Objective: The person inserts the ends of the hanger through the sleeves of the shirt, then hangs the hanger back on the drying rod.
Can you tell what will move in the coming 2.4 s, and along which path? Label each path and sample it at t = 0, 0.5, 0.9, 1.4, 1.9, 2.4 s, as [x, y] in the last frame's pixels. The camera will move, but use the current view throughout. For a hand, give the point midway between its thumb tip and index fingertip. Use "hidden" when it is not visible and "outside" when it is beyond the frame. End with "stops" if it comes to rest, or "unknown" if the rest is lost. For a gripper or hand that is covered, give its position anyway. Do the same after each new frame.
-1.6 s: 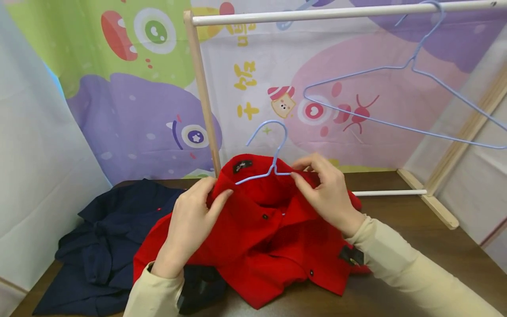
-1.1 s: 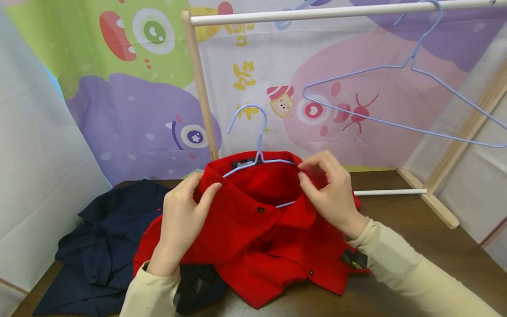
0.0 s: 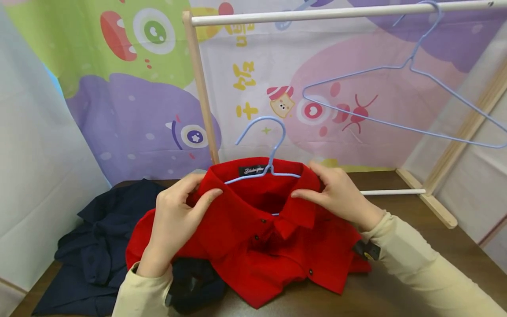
red short-sleeved shirt: [261, 238] [263, 232] [263, 234] [264, 234] [274, 236] [300, 234]
light blue wire hanger: [269, 170] [277, 157] [278, 161] [273, 161] [286, 163] [311, 146]
left hand: [218, 186] [213, 180] [205, 182] [203, 181] [217, 181] [241, 168]
right hand: [296, 187] [301, 171] [304, 176] [316, 181] [341, 180] [383, 178]

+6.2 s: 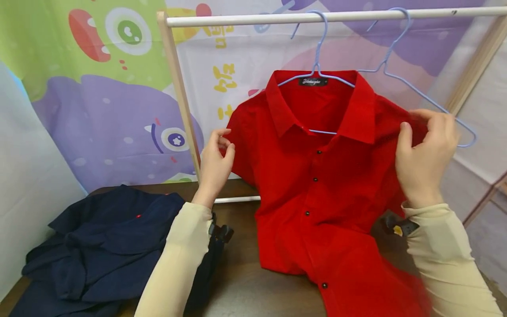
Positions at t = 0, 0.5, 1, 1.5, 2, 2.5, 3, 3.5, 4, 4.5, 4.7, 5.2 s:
navy shirt with red buttons: [117, 250] [117, 250] [117, 250] [117, 250] [117, 250] [117, 250] [121, 251] [122, 251] [124, 249] [127, 243] [130, 237] [145, 241]
left hand: [231, 139] [212, 161] [199, 179] [186, 205] [175, 227] [177, 253] [179, 272] [178, 272] [172, 260] [170, 255] [175, 235] [188, 233]
right hand: [400, 118] [384, 138] [339, 158] [276, 192] [237, 219] [210, 248] [203, 261] [201, 263] [205, 263] [210, 236] [211, 223] [223, 207]

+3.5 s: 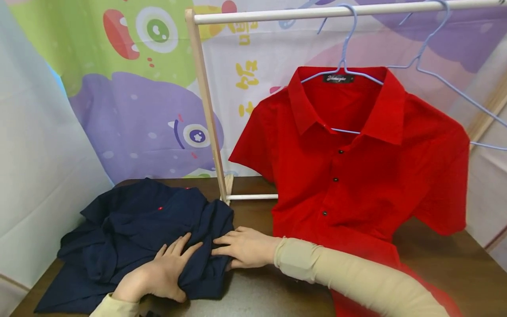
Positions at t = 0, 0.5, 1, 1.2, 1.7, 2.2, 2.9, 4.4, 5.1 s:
navy shirt with red buttons: [147, 240] [148, 238] [152, 232] [155, 227] [170, 232] [191, 237] [199, 240] [235, 240] [266, 231]
left hand: [197, 264] [191, 252] [190, 246] [195, 228] [208, 226] [214, 237] [201, 217] [209, 198] [234, 180]
right hand: [218, 256] [222, 257] [228, 231] [229, 218] [242, 203] [244, 191] [249, 187] [267, 206] [292, 178]

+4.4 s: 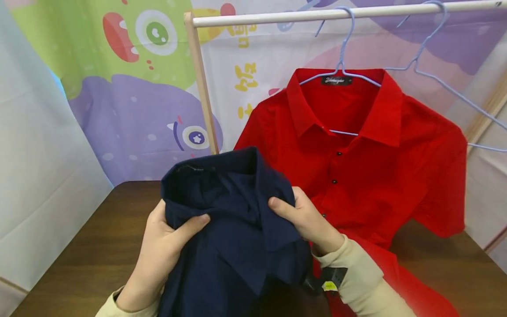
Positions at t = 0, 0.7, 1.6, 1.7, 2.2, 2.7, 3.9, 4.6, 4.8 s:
navy shirt with red buttons: [231, 242] [262, 233] [259, 248] [258, 248] [259, 249] [262, 249] [248, 233] [237, 226] [231, 224]
left hand: [206, 200] [232, 182] [236, 193] [236, 193] [237, 198] [242, 205] [177, 178] [152, 161] [139, 154]
right hand: [265, 208] [289, 180] [271, 193] [272, 190] [281, 177] [292, 180] [330, 158] [334, 150] [336, 143]

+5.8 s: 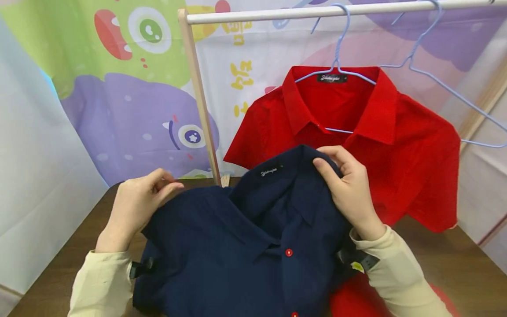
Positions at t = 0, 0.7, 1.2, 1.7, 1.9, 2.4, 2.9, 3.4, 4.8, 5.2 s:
navy shirt with red buttons: [250, 247] [255, 253] [256, 244] [252, 246] [252, 248] [250, 250] [252, 255] [252, 258] stops
left hand: [180, 185] [242, 211] [228, 195] [214, 187] [216, 186] [218, 188] [226, 192] [233, 199] stops
right hand: [307, 158] [299, 168] [298, 169] [289, 179] [288, 185] [292, 183] [293, 189] [323, 176] [452, 99] [448, 100]

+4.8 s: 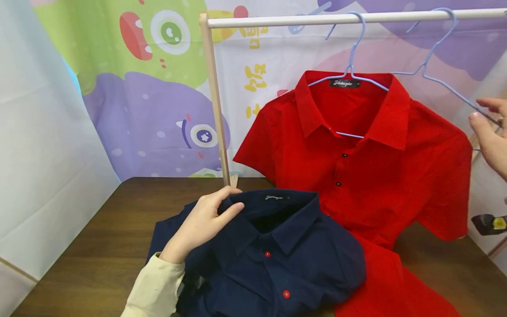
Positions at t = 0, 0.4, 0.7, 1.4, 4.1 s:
light blue wire hanger: [422, 70] [417, 71] [421, 71] [423, 71] [427, 136]
right hand: [465, 108] [461, 109] [449, 104] [419, 80] [409, 134]

